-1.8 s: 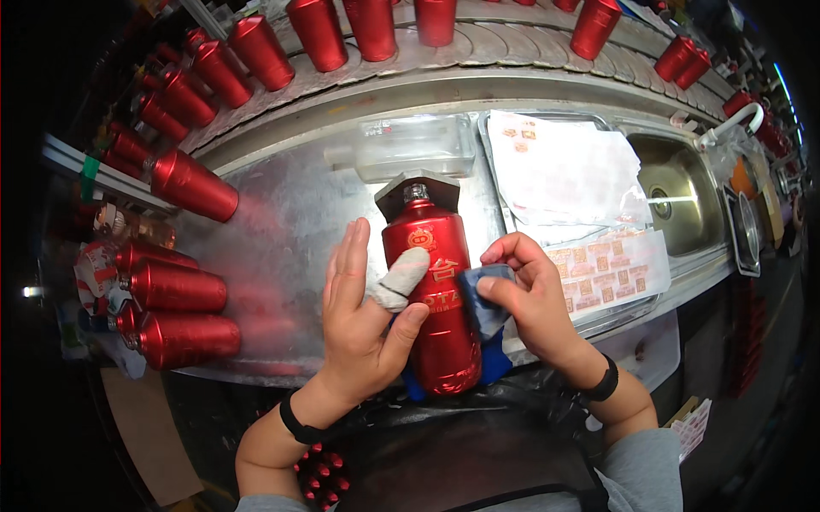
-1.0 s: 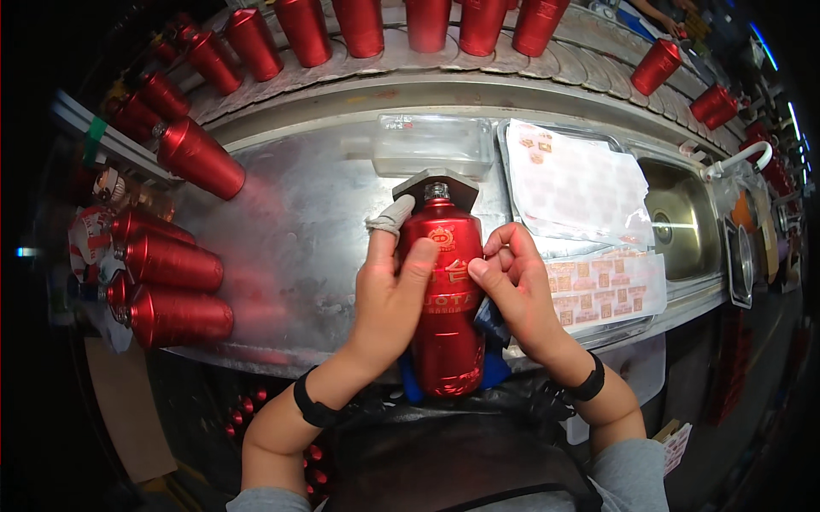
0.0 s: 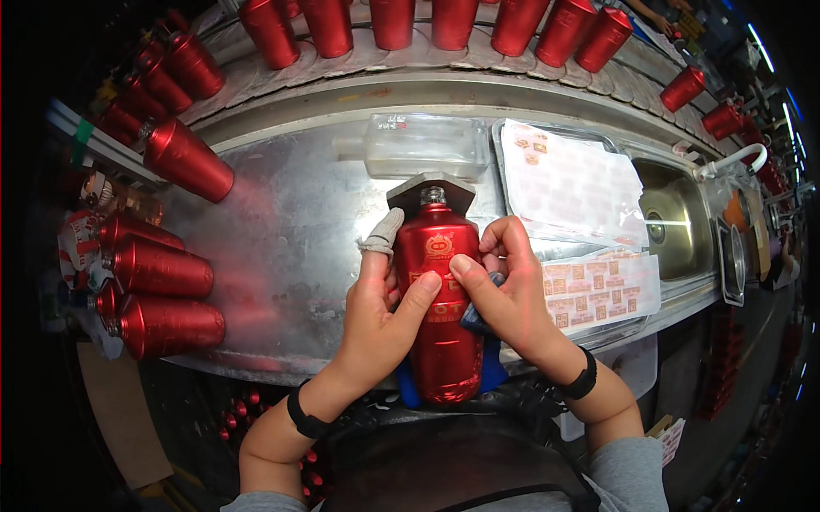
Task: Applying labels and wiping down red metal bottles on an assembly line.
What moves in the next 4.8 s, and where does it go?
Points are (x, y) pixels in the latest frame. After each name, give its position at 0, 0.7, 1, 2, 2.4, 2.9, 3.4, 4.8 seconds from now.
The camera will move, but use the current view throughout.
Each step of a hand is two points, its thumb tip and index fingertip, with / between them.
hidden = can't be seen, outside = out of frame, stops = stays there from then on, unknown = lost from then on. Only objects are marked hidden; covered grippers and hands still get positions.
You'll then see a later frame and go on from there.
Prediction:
blue squeegee card: (480, 307) (483, 321) (488, 316) (488, 321) (489, 320) (503, 285) (514, 248) (489, 296)
left hand: (435, 275)/(400, 213) (438, 267)/(407, 214) (431, 266)/(402, 216) (447, 230)/(432, 203) (459, 251)/(426, 204) (448, 238)/(434, 205) (420, 262)/(422, 238) (409, 267)/(401, 233)
right hand: (455, 262)/(487, 251) (460, 264)/(485, 257) (460, 262)/(484, 253) (462, 264)/(485, 254) (464, 263)/(484, 257) (495, 233)/(501, 229) (498, 246)/(517, 214) (492, 313)/(485, 295)

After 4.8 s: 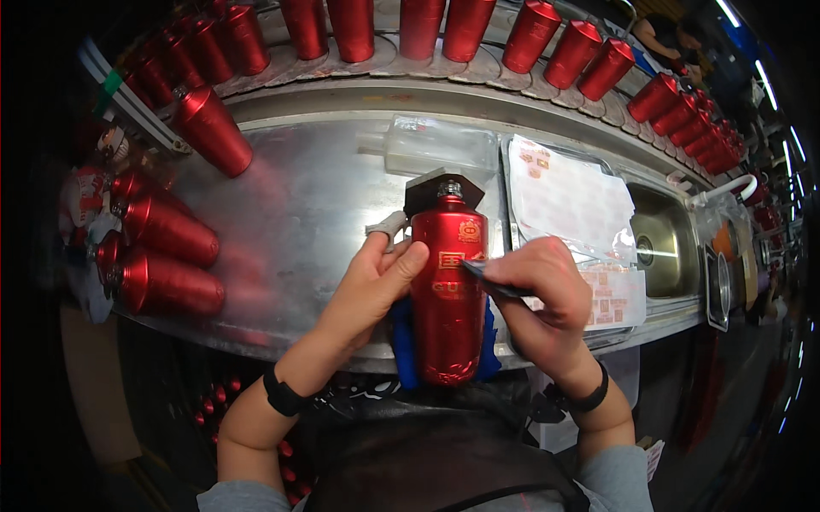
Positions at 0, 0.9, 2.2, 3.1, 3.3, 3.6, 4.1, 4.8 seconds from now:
blue squeegee card: (497, 278) (478, 350) (518, 269) (499, 302) (507, 297) (498, 298) (583, 319) (644, 332)
small square gold decal: hidden hidden hidden hidden hidden hidden (631, 309) (648, 299)
left hand: (427, 247)/(416, 222) (444, 271)/(421, 225) (448, 346)/(449, 289) (434, 336)/(432, 295) (415, 330)/(414, 286) (411, 308)/(374, 239) (449, 314)/(407, 244) (443, 307)/(409, 247)
right hand: (498, 296)/(496, 274) (473, 358)/(473, 339) (513, 252)/(524, 249) (494, 289)/(505, 277) (504, 280)/(514, 277) (496, 289)/(508, 275) (623, 310)/(643, 300) (656, 301)/(656, 307)

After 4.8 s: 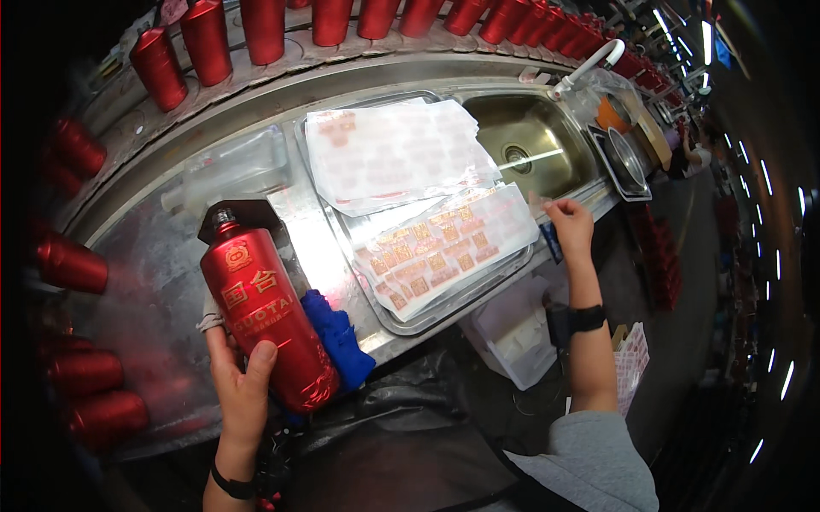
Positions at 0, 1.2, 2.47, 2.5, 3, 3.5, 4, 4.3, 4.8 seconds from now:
blue squeegee card: (551, 239) hidden hidden hidden (340, 341) (348, 352) stops
small square gold decal: (538, 205) (288, 383) (295, 353) stops
right hand: (548, 202)/(552, 208) (311, 365)/(310, 347) (310, 370)/(333, 332) (310, 370)/(333, 332) (291, 342)/(326, 323) (305, 364)/(328, 328) (308, 372)/(324, 325) (298, 365)/(327, 326) (296, 360)/(327, 326)

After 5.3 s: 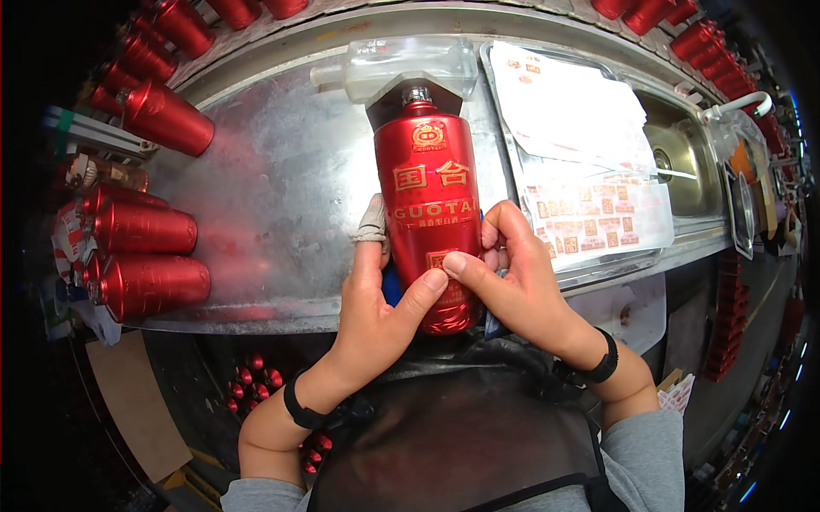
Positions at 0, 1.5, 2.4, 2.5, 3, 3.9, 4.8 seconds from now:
blue squeegee card: (495, 314) (538, 280) (465, 311) (468, 316) (527, 297) (510, 298) (532, 279)
small square gold decal: (443, 269) (442, 263) (453, 262) (447, 260) (448, 260) (449, 260) (455, 257)
left hand: (439, 272)/(394, 200) (437, 297)/(384, 204) (434, 300)/(386, 210) (425, 297)/(388, 213) (445, 301)/(449, 256) (409, 308)/(409, 260) (415, 327)/(415, 279)
right hand: (450, 259)/(490, 248) (514, 226)/(516, 223) (491, 323)/(474, 321) (502, 324)/(486, 320) (518, 296)/(535, 275) (505, 294)/(522, 274) (525, 270)/(544, 256)

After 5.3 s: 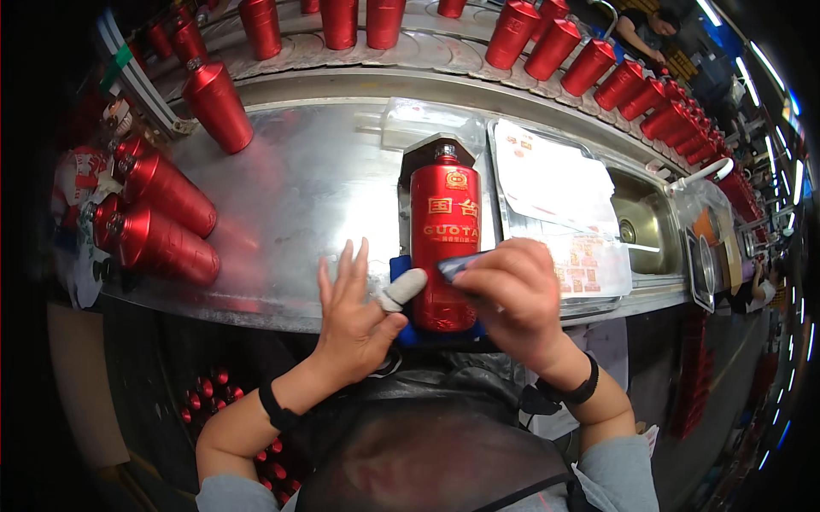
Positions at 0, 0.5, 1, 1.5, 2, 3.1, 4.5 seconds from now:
red metal bottle: (446, 241) (446, 241) (473, 244) (346, 329) (214, 451) (307, 462) hidden
blue squeegee card: (461, 266) (523, 319) (507, 306) hidden hidden hidden hidden
small square gold decal: (459, 279) (459, 279) (486, 267) (402, 378) hidden hidden hidden
left hand: (409, 319)/(416, 286) (394, 151)/(402, 160) (475, 155)/(467, 172) (259, 308)/(255, 303) (183, 465)/(175, 464) (303, 465)/(303, 471) (246, 66)/(200, 72)
right hand: (475, 289)/(471, 276) (521, 316)/(524, 293) (475, 321)/(505, 261) (424, 349)/(393, 312) (387, 366)/(340, 317) (481, 240)/(464, 200) (569, 309)/(580, 273)

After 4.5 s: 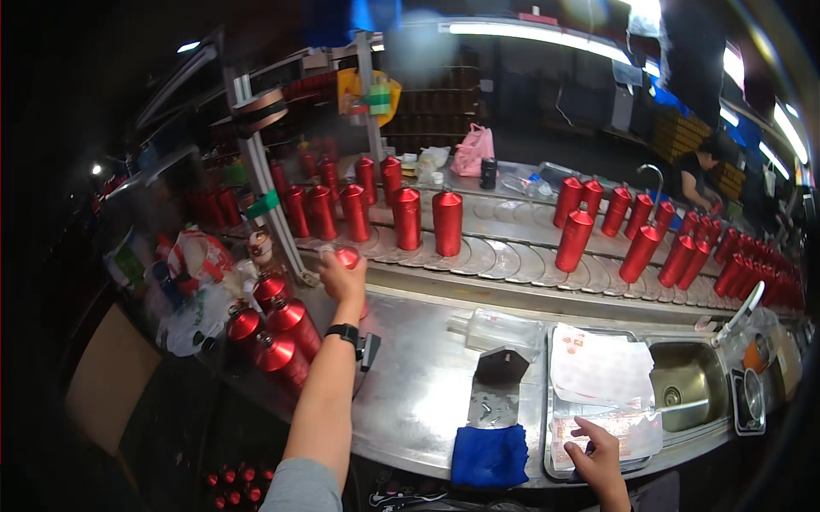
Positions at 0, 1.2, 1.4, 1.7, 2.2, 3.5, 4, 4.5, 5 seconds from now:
red metal bottle: (348, 279) (508, 418) (500, 417) (495, 416) (488, 417) (473, 402) stops
large gold logo decal: (571, 343) (571, 343) (571, 343) (565, 343) (606, 373) (480, 409) (483, 414) stops
left hand: (362, 260)/(332, 253) (519, 398)/(503, 387) (503, 400)/(493, 389) (494, 409)/(480, 383) (486, 411)/(472, 386) (455, 378)/(458, 365) (471, 391)/(463, 364) (467, 394)/(458, 367) (466, 391)/(457, 368)
right hand: (567, 449)/(579, 422) (509, 478)/(531, 421) (524, 464)/(540, 412) (573, 363)/(571, 352) (623, 389)/(614, 382) (499, 366)/(500, 362) (492, 357)/(495, 349) (477, 364)/(500, 361) (476, 361)/(498, 359)

